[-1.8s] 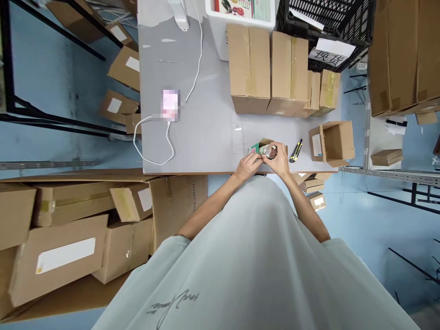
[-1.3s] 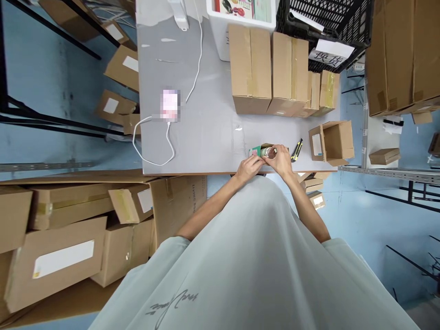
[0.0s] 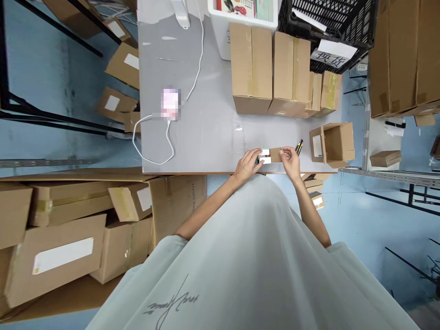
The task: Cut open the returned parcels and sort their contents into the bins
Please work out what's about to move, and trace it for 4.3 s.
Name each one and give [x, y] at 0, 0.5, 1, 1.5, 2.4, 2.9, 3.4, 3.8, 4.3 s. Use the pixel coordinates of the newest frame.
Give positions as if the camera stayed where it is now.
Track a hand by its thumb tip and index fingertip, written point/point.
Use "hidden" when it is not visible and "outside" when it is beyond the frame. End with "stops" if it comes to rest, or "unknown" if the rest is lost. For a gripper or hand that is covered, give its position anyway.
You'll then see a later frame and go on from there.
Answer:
green product box: [263, 157] [268, 155] [265, 155] [266, 156] [258, 154] [265, 148] stops
left hand: [263, 160]/[264, 153] [265, 164]/[264, 147] [261, 166]/[259, 148] [259, 164]/[257, 149] [248, 163]/[243, 155] [247, 158]/[257, 159] [260, 168]/[256, 151] [245, 164]/[253, 164] [255, 166]/[254, 153]
right hand: [280, 150]/[281, 149] [269, 157]/[270, 153] [275, 155]/[275, 152] [278, 155]/[275, 153] [270, 141]/[269, 139] [277, 132]/[271, 129] [276, 134]/[276, 128] [282, 134]/[273, 125] [277, 134]/[275, 127]

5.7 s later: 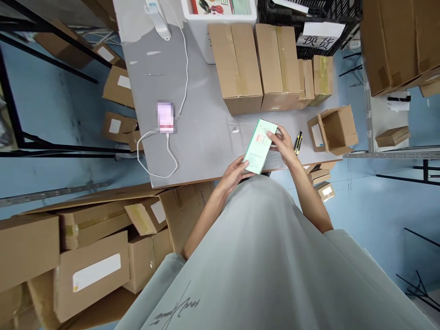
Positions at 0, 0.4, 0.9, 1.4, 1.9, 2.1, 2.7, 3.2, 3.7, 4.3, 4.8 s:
green product box: [261, 147] [257, 148] [254, 150] [251, 130] [236, 78] [227, 44] outside outside stops
taped cardboard parcel with white labels: [236, 68] [236, 68] [236, 68] [236, 68] [236, 68] [236, 68] [236, 68] [236, 68] [236, 68] [233, 75] [237, 130]
left hand: [249, 161]/[252, 155] [244, 163]/[248, 157] [241, 166]/[243, 154] [240, 147]/[239, 135] [234, 92]/[225, 86] [225, 50]/[219, 51] outside outside [221, 90]/[214, 84] [225, 107]/[221, 100] [230, 160]/[223, 152]
right hand: [268, 131]/[268, 125] [263, 133]/[266, 128] [258, 140]/[266, 128] [248, 156]/[256, 135] [243, 98]/[242, 84] [234, 60]/[235, 53] outside [236, 5]/[235, 3] [253, 78]/[254, 82] [253, 97]/[253, 98] [260, 152]/[260, 149]

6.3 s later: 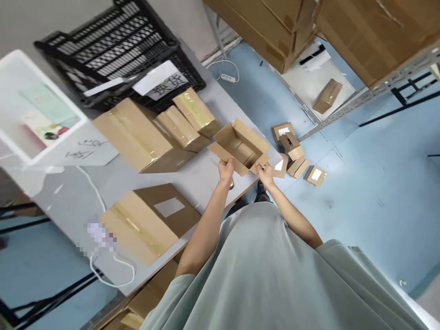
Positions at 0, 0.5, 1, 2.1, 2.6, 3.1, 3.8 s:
open empty cardboard box: [241, 148] [307, 157] [302, 151] stops
taped cardboard parcel with white labels: [150, 220] [150, 220] [150, 220] [126, 240] [151, 219] [125, 221] [168, 211]
right hand: [256, 161]/[258, 161] [314, 178]/[311, 177] [328, 173]/[324, 174] [162, 246]/[175, 219] [178, 227]/[193, 201] [160, 221]/[173, 198] [193, 218]/[206, 197]

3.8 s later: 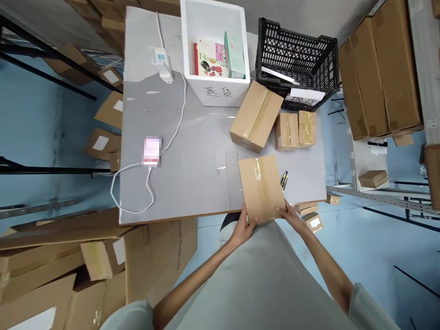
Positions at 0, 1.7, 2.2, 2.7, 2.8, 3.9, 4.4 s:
taped cardboard parcel with white labels: [262, 188] [236, 178] [222, 175] [233, 178] [234, 174] [239, 181] [237, 188]
left hand: [258, 217]/[247, 197] [224, 203]/[224, 183] [216, 197]/[214, 193] [210, 176]/[206, 170] [213, 173]/[206, 165] [212, 185]/[213, 183] [215, 198]/[213, 193]
right hand: [276, 206]/[274, 193] [246, 205]/[246, 186] [245, 155]/[248, 149] [260, 175]/[265, 166] [259, 166]/[264, 159] unknown

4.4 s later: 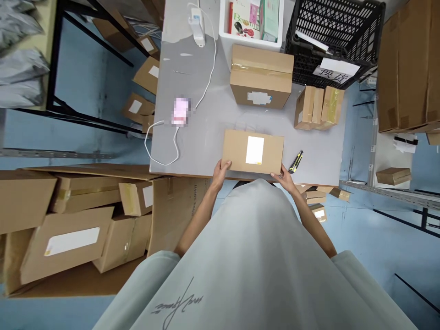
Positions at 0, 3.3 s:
taped cardboard parcel with white labels: [252, 152] [247, 134]
left hand: [230, 160]/[228, 157] [219, 143]/[215, 134]
right hand: [271, 173]/[273, 159] [272, 144]/[276, 134]

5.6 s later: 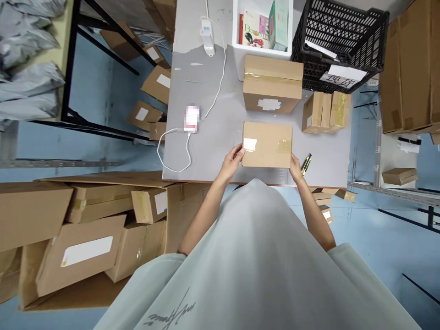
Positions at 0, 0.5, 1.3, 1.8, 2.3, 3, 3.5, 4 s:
taped cardboard parcel with white labels: [267, 145] [266, 145] [267, 131] [262, 136] [263, 152] [264, 144] [260, 148] [248, 148]
left hand: [242, 148]/[244, 143] [252, 168]/[249, 153] [253, 145]/[250, 135] [249, 160]/[248, 156] [242, 154]/[239, 148] [245, 155]/[245, 149] [232, 153]/[236, 156] [225, 144]/[223, 146]
right hand: [286, 153]/[279, 151] [276, 168]/[277, 155] [277, 143]/[276, 138] [274, 166]/[277, 150] [285, 154]/[284, 146] [277, 155]/[282, 136] [287, 147]/[291, 146] [286, 157]/[283, 160]

